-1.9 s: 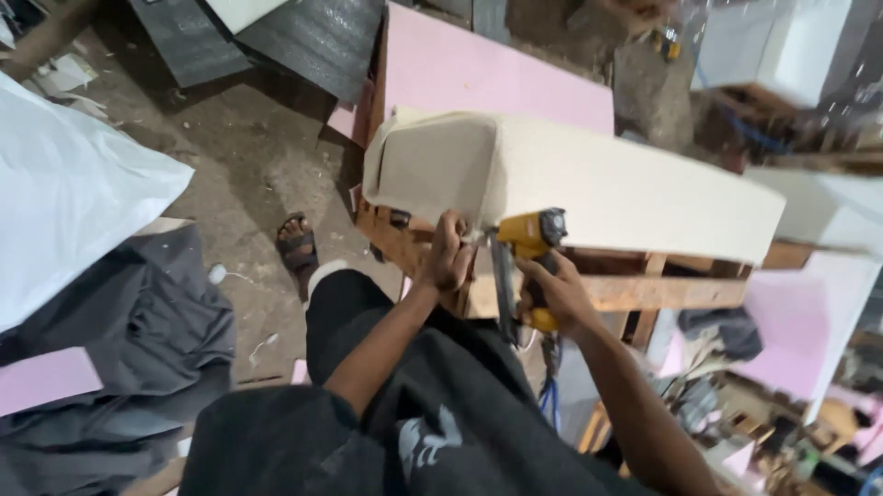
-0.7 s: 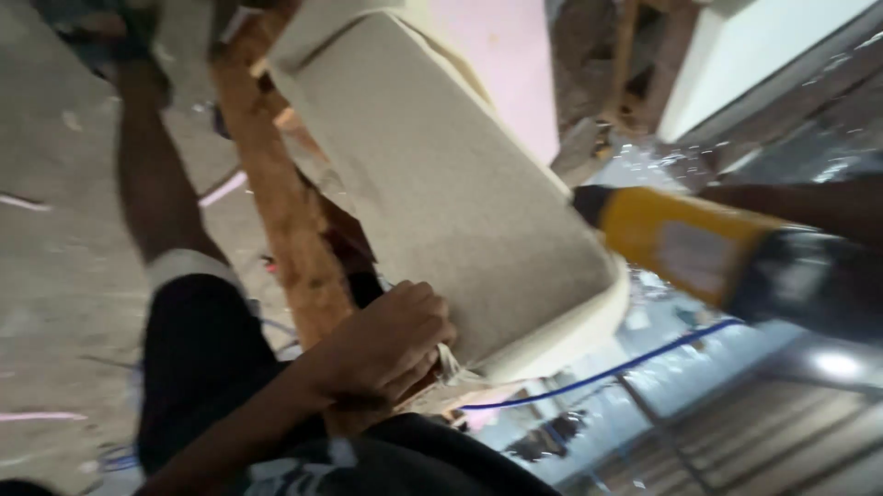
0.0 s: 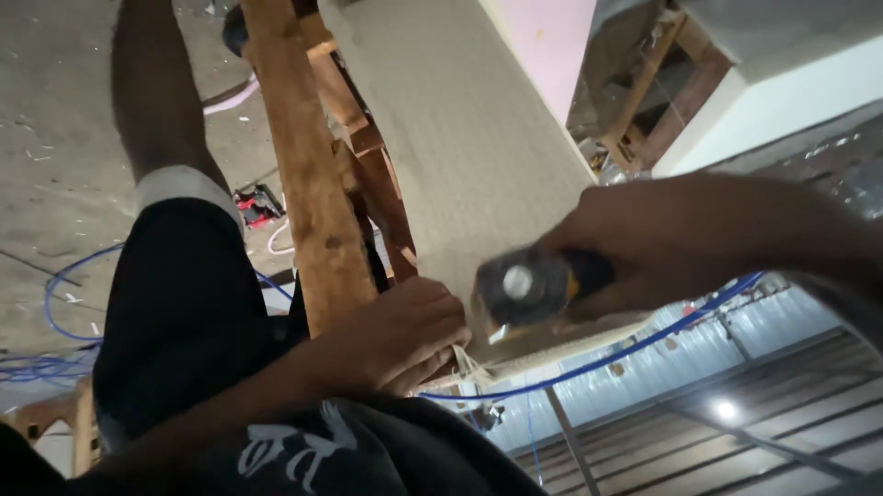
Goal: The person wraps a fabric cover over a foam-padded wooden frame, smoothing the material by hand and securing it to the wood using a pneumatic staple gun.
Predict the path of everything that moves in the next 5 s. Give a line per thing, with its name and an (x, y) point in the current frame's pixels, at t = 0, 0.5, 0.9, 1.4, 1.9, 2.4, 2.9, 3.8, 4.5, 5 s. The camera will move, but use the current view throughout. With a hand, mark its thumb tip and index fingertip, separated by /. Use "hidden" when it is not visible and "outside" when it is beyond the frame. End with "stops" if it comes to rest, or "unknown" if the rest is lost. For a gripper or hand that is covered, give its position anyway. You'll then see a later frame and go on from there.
yellow pneumatic staple gun: (531, 289) (501, 292) (498, 271) (544, 186) (529, 181) (554, 131) (509, 186) (506, 261) (486, 204) (563, 91)
cream fabric cover: (476, 158) (500, 165) (498, 171) (514, 240) (530, 237) (495, 233) (491, 255) (523, 199) (542, 251) (546, 236)
left hand: (452, 361)/(466, 344) (451, 360)/(460, 347) (454, 353)/(466, 341) (496, 265)/(432, 285) (454, 246)/(423, 263) (434, 314)/(452, 298) (435, 320)/(445, 312) (457, 301)/(458, 292) (453, 309)/(465, 297) (469, 324)/(472, 318)
right hand: (576, 320)/(573, 292) (547, 326)/(543, 294) (546, 305)/(535, 274) (560, 237)/(582, 201) (546, 230)/(564, 203) (564, 189)/(595, 166) (535, 227)/(554, 195) (549, 287)/(537, 266) (512, 237)/(513, 211) (565, 161)/(598, 87)

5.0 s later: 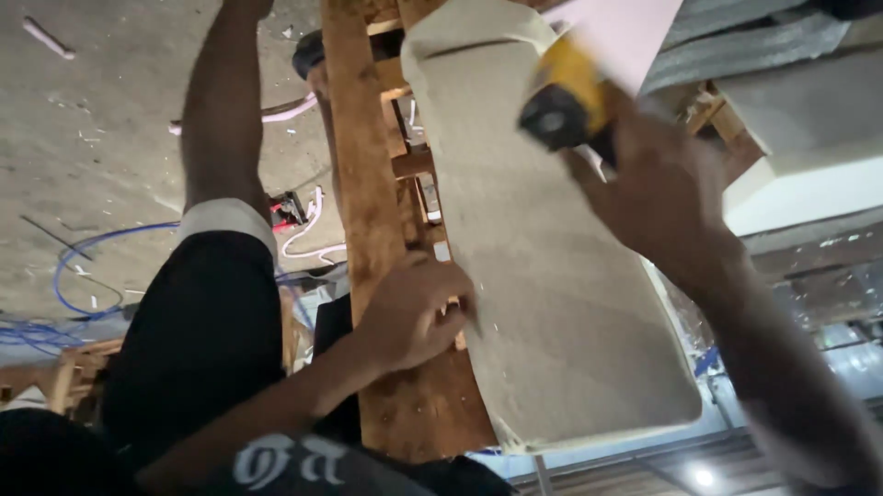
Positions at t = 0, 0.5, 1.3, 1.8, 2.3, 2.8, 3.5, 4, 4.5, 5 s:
yellow pneumatic staple gun: (568, 99) (770, 464) (603, 479) outside (335, 484) (300, 435) (531, 450) (542, 467) (556, 462) hidden
cream fabric cover: (545, 248) (530, 290) (552, 420) (540, 392) (537, 425) (557, 426) (557, 426) (567, 421) (571, 391) (521, 304)
left hand: (459, 316)/(462, 311) (636, 473)/(617, 362) (549, 393)/(538, 382) (566, 394)/(558, 346) (578, 412)/(580, 367) (551, 389)/(588, 374) (580, 411)/(594, 387) (592, 413)/(587, 381) (587, 389)/(577, 358) (560, 293)/(552, 268)
right hand: (565, 165)/(602, 98) (713, 486)/(792, 465) (555, 477)/(602, 484) outside unknown

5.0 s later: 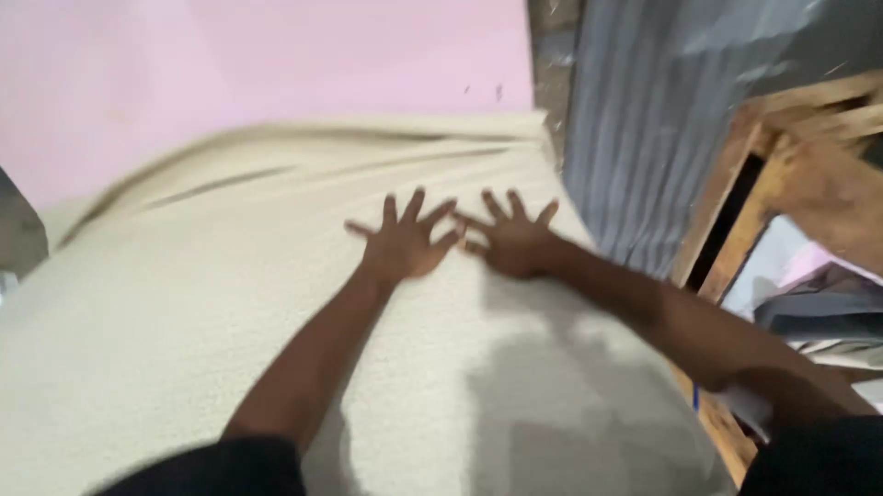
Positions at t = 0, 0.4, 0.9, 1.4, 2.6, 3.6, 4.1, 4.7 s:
cream fabric cover: (359, 317) (343, 324) (347, 308) (342, 296) (370, 302) (349, 309) (362, 332) (294, 406)
left hand: (463, 233)/(448, 200) (418, 223)/(404, 187) (329, 320)/(302, 263) (361, 190)/(351, 171) (353, 143)/(349, 128) (292, 198)/(277, 184) (303, 192)/(300, 171) (287, 415)/(282, 338)
right hand: (457, 249)/(454, 214) (432, 254)/(450, 206) (344, 336)/(341, 276) (355, 200)/(370, 176) (390, 156)/(389, 117) (310, 204)/(345, 184) (332, 209)/(328, 168) (292, 420)/(283, 355)

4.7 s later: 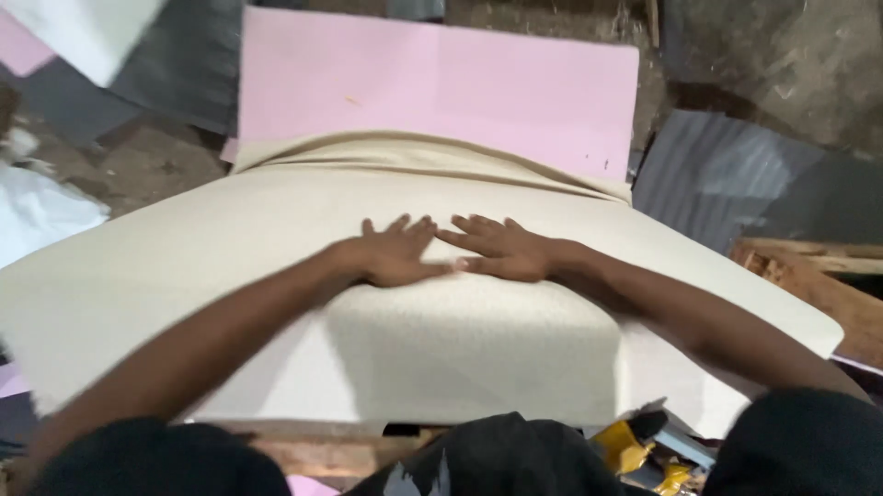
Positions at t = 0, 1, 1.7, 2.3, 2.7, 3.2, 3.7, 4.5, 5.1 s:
yellow pneumatic staple gun: (651, 455) (651, 455) (651, 455) (651, 455) (650, 383) (577, 429) (545, 419) (523, 412) (560, 431)
cream fabric cover: (428, 289) (482, 321) (449, 334) (437, 308) (426, 289) (428, 286) (431, 273) (426, 266) (433, 270)
left hand: (450, 270)/(431, 226) (465, 374)/(473, 356) (567, 319)/(578, 251) (538, 342)/(576, 311) (535, 335)/(571, 310) (529, 340)/(565, 315) (521, 343)/(568, 311) (514, 300)/(571, 313) (506, 267)/(546, 225)
right hand: (460, 270)/(441, 232) (503, 380)/(498, 360) (487, 399)/(495, 406) (491, 397)/(495, 406) (627, 404)/(662, 382) (583, 410)/(568, 414) (533, 391)/(529, 391) (506, 387)/(508, 396) (547, 407)/(550, 396)

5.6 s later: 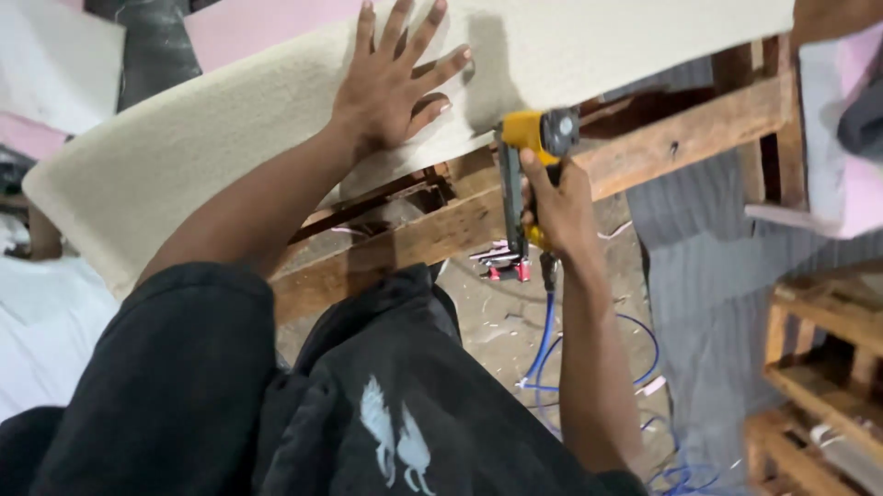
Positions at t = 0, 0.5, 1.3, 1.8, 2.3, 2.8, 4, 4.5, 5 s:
yellow pneumatic staple gun: (531, 163) (519, 142) (500, 158) (489, 172) (528, 185) (496, 113) (472, 145) (460, 146) (469, 159)
cream fabric cover: (373, 110) (361, 112) (374, 110) (380, 106) (397, 108) (366, 104) (402, 60) (385, 47) (400, 37)
left hand: (447, 103)/(467, 51) (465, 128)/(494, 73) (468, 135)/(498, 73) (460, 123)/(500, 55) (411, 36)/outside (422, 90)/(434, 36) (409, 161)/(420, 95) (406, 167)/(413, 93) (418, 40)/outside
right hand: (526, 152)/(525, 171) (501, 140)/(510, 156) (479, 164)/(499, 157) (471, 178)/(494, 169) (507, 185)/(517, 191) (475, 113)/(489, 122) (447, 151)/(470, 142) (441, 148)/(470, 139) (443, 170)/(466, 170)

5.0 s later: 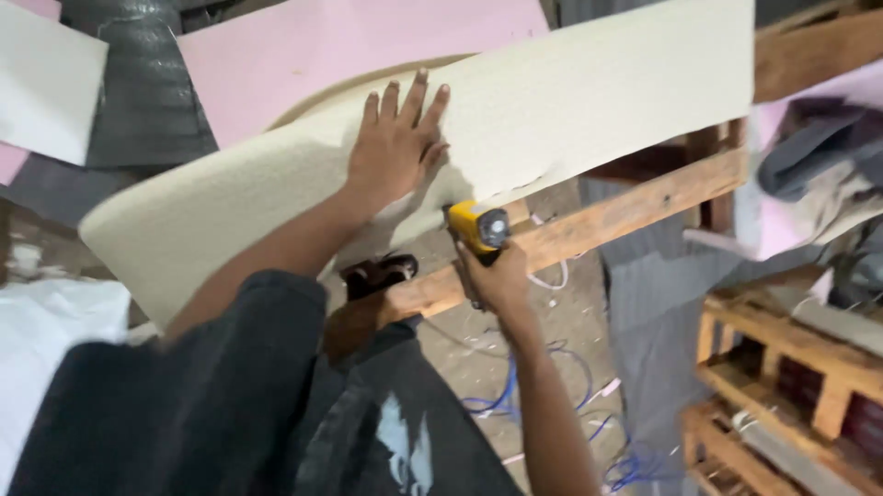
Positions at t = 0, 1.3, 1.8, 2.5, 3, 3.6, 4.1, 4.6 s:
yellow pneumatic staple gun: (477, 240) (487, 226) (474, 237) (497, 231) (478, 206) (460, 211) (449, 228) (452, 237)
cream fabric cover: (428, 145) (419, 152) (416, 154) (418, 154) (394, 155) (389, 141) (417, 126) (425, 131)
left hand: (444, 149)/(439, 93) (451, 209)/(468, 160) (455, 213)/(474, 161) (418, 183)/(431, 131) (422, 188)/(440, 145) (424, 193)/(442, 144) (416, 181)/(444, 142) (382, 120)/(373, 76)
right hand: (457, 250)/(474, 248) (470, 232)/(487, 228) (456, 247)/(467, 242) (474, 233)/(482, 236) (460, 212)/(473, 205) (442, 219)/(458, 213) (428, 234)/(442, 228) (430, 242)/(441, 239)

